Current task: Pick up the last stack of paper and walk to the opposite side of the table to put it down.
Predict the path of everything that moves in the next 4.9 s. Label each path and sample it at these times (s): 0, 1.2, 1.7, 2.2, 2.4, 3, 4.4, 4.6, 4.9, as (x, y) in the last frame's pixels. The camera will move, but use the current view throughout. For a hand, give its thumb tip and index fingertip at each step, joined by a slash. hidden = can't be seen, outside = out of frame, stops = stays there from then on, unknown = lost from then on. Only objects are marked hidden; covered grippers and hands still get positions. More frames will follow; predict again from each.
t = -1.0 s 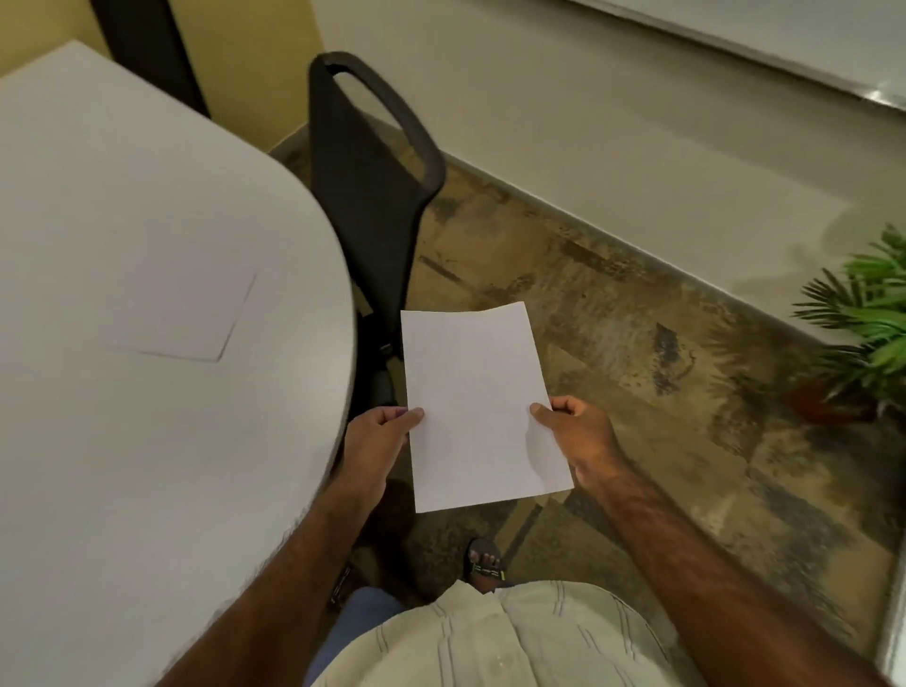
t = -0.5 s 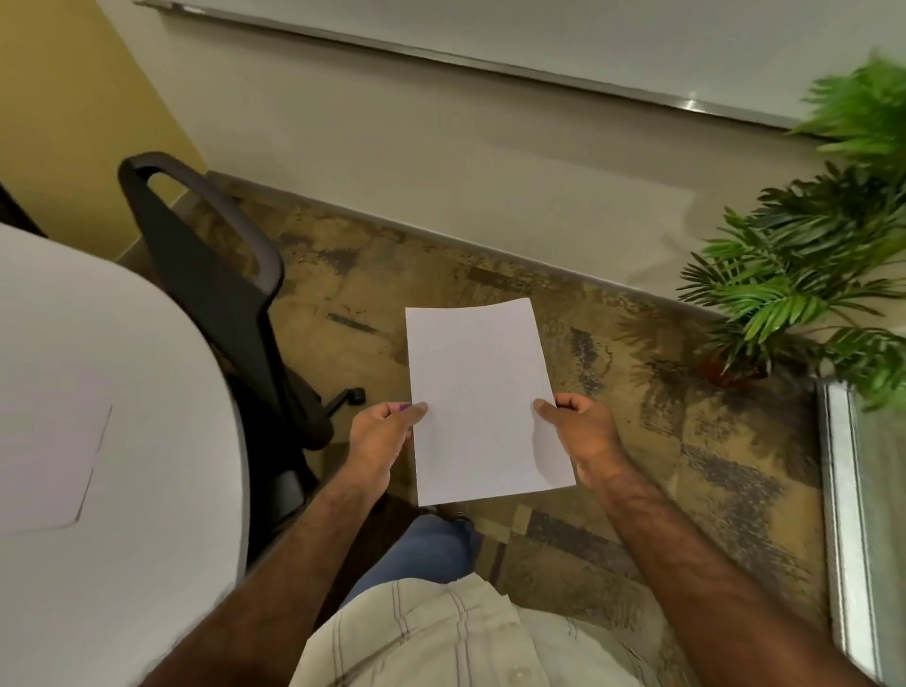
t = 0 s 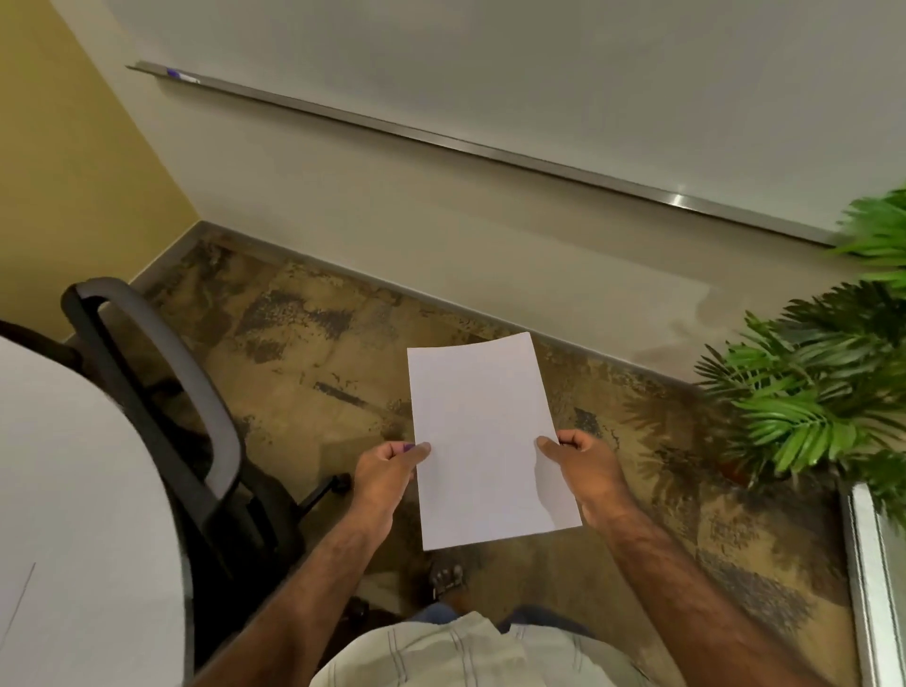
white paper stack: (487, 442) (401, 238) (319, 197) (241, 178) (204, 173) (104, 213) outside outside outside
left hand: (429, 442)/(423, 448) (361, 248)/(361, 256) (286, 212)/(289, 222) (208, 193)/(215, 202) (175, 189)/(184, 197) (91, 237)/(102, 243) outside outside outside
right hand: (537, 434)/(540, 438) (429, 225)/(433, 232) (347, 183)/(352, 188) (259, 161)/(263, 163) (221, 156)/(226, 160) (107, 191)/(113, 194) outside outside outside

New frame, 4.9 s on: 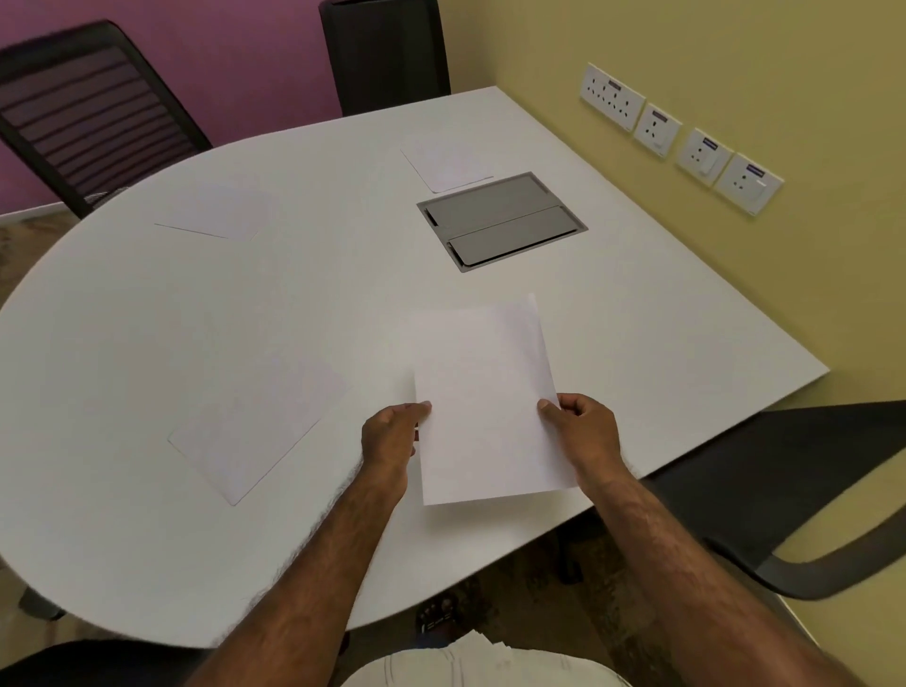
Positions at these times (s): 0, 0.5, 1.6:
white paper stack: (487, 401) (502, 354) (546, 299)
left hand: (425, 406)/(422, 413) (443, 358)/(442, 364) (511, 309)/(508, 317)
right hand: (545, 401)/(546, 402) (559, 357)/(560, 358) (582, 292)/(589, 294)

